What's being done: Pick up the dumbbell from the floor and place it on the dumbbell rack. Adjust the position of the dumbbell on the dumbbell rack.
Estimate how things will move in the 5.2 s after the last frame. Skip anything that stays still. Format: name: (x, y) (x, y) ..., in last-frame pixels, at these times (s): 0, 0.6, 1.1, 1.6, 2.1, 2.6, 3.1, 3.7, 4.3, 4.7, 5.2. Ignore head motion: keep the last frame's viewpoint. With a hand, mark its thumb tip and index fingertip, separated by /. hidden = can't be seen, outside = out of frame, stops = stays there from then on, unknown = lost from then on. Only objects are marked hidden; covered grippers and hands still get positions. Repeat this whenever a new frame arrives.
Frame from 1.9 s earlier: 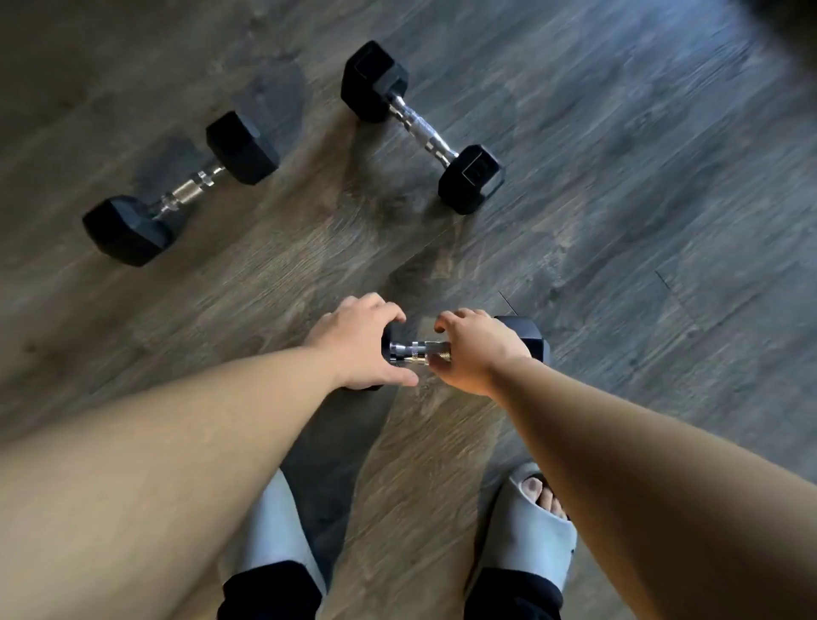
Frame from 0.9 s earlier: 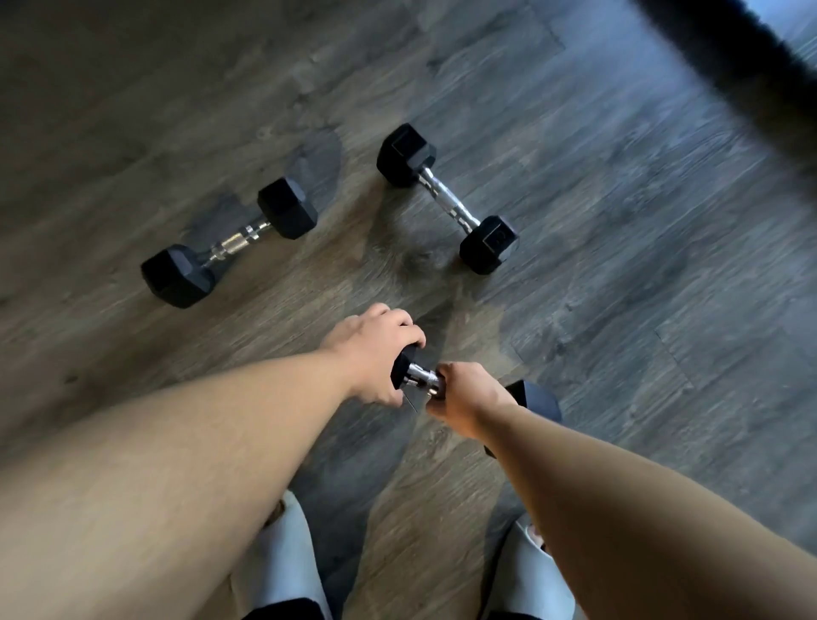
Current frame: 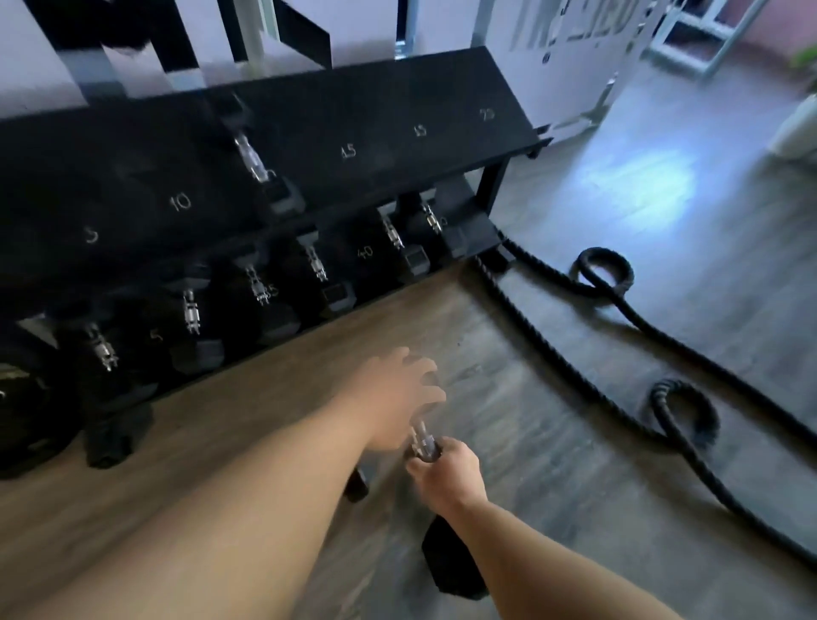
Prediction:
black hex dumbbell: (434, 468) (344, 282) (324, 101) (326, 92) (345, 133) (349, 147) (349, 135) stops
left hand: (407, 416)/(442, 386) (324, 205)/(369, 170) (304, 37)/(334, 12) (311, 50)/outside (329, 95)/(342, 53) (337, 110)/(347, 71) (343, 84)/(343, 57) outside outside outside outside
right hand: (414, 459)/(425, 464) (316, 261)/(328, 268) (302, 94)/(313, 99) (310, 88)/(316, 88) (330, 126)/(338, 133) (336, 141)/(345, 147) (346, 113)/(355, 121) (364, 20)/(369, 20) outside outside outside

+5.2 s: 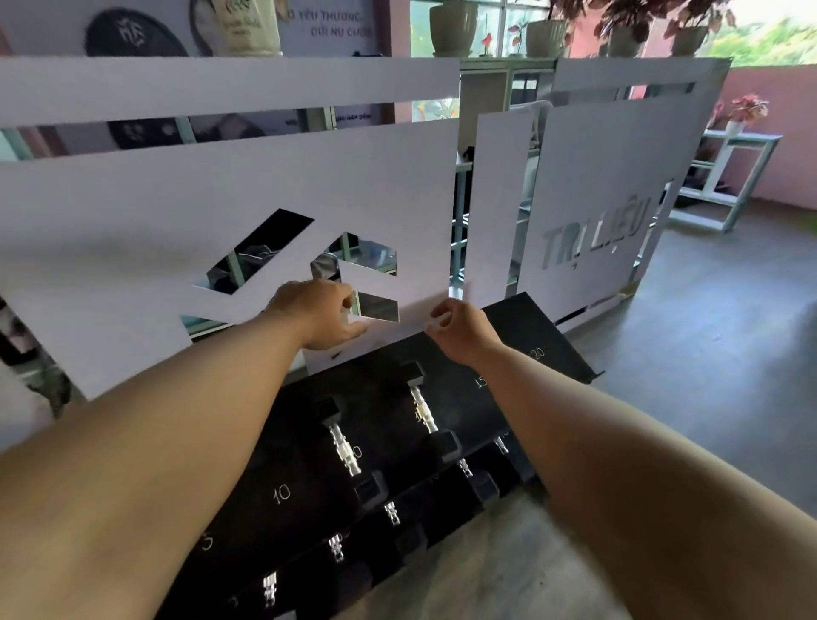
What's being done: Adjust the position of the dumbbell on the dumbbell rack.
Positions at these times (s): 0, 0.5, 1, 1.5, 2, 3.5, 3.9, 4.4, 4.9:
black hex dumbbell: (345, 450) (345, 450) (345, 450) (345, 450) (345, 450) (359, 427) (403, 370) (469, 353) (488, 361)
left hand: (370, 324)/(345, 310) (312, 353)/(306, 323) (323, 395)/(319, 364) (338, 399)/(336, 370) (341, 414)/(341, 384) (356, 398)/(363, 370) (402, 344)/(411, 316) (468, 330)/(468, 304) (484, 341)/(482, 318)
right hand: (431, 324)/(431, 317) (370, 369)/(379, 362) (346, 414)/(366, 399) (351, 429)/(372, 415) (338, 445)/(360, 434) (354, 437)/(359, 431) (398, 383)/(404, 379) (464, 363)/(469, 363) (482, 372)/(485, 370)

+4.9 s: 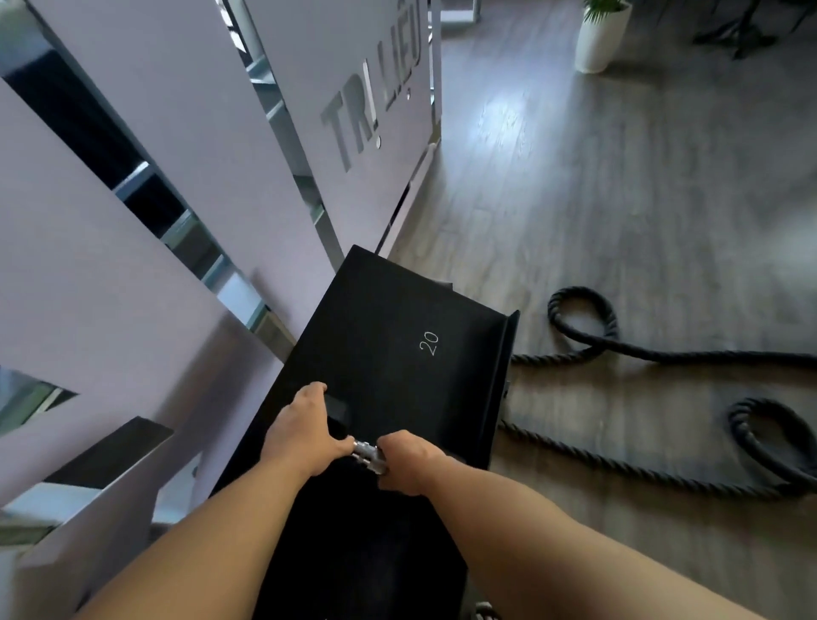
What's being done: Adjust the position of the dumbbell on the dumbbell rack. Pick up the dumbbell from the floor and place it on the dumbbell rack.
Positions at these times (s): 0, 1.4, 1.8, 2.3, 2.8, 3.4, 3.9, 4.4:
black hex dumbbell: (387, 464) (405, 454) stops
left hand: (358, 435)/(323, 379) (230, 448)/(197, 413) outside unknown
right hand: (385, 480)/(386, 466) (309, 424)/(336, 412) outside outside outside unknown

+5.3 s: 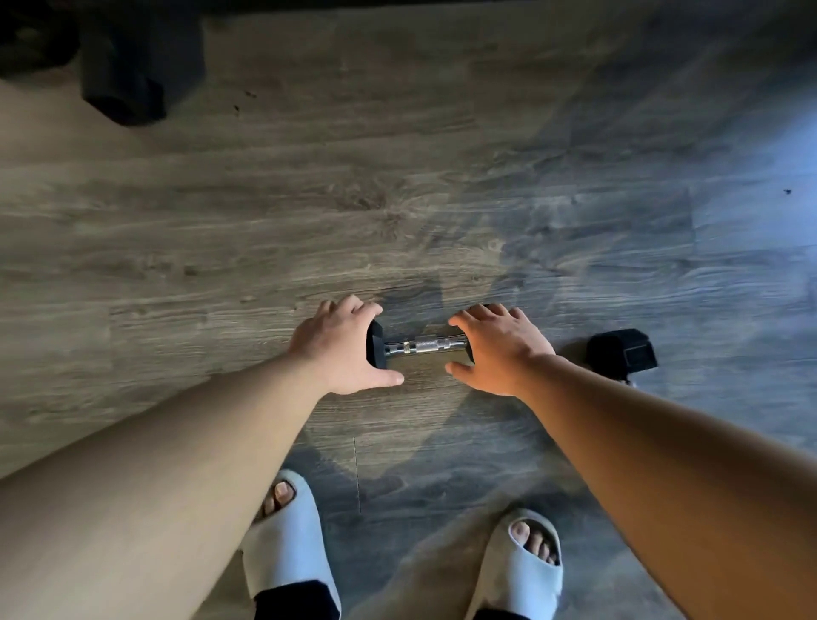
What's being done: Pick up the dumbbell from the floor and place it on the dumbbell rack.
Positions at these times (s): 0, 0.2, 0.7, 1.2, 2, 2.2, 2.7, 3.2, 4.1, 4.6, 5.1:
black hex dumbbell: (423, 345) (423, 345) (429, 346) (439, 328) hidden hidden hidden hidden hidden hidden hidden
left hand: (406, 380)/(379, 309) (399, 380)/(379, 317) (390, 376)/(384, 323) (370, 318)/(392, 236) unknown
right hand: (442, 360)/(448, 315) (418, 354)/(424, 317) (426, 350)/(430, 342) (425, 333)/(435, 330) unknown

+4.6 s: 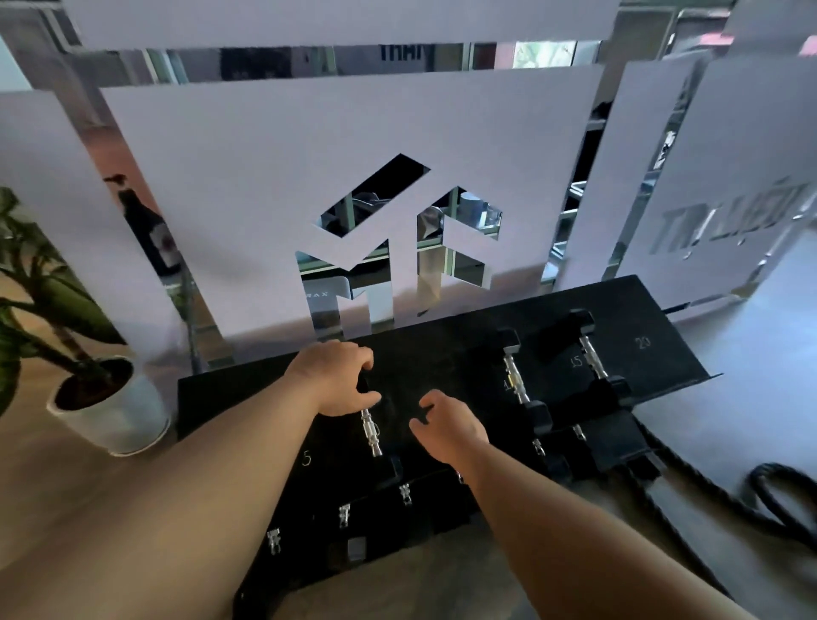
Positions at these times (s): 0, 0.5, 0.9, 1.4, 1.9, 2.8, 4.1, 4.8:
black hex dumbbell: outside outside outside outside outside outside outside (554, 490)
left hand: (383, 400)/(372, 370) (351, 544)/(347, 480) outside/(417, 619) outside outside outside outside (552, 457)/(545, 393)
right hand: (414, 418)/(424, 397) (444, 559)/(462, 522) outside outside outside outside outside (528, 478)/(536, 487)

